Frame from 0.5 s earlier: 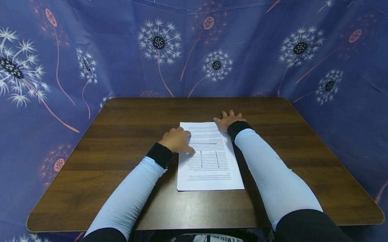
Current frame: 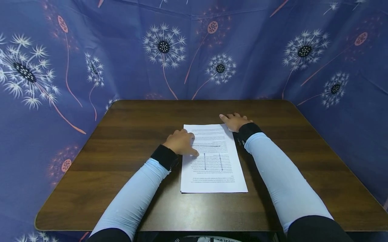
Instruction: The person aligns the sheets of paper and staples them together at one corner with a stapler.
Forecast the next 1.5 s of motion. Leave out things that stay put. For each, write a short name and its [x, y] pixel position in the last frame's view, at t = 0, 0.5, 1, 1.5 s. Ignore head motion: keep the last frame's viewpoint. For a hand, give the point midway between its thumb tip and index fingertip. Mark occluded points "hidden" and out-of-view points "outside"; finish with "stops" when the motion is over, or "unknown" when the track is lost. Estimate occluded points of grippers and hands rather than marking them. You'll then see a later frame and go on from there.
small white stapler: hidden [231, 128] [233, 128] [244, 123]
right hand: [229, 115] [235, 124] [239, 129] [251, 125]

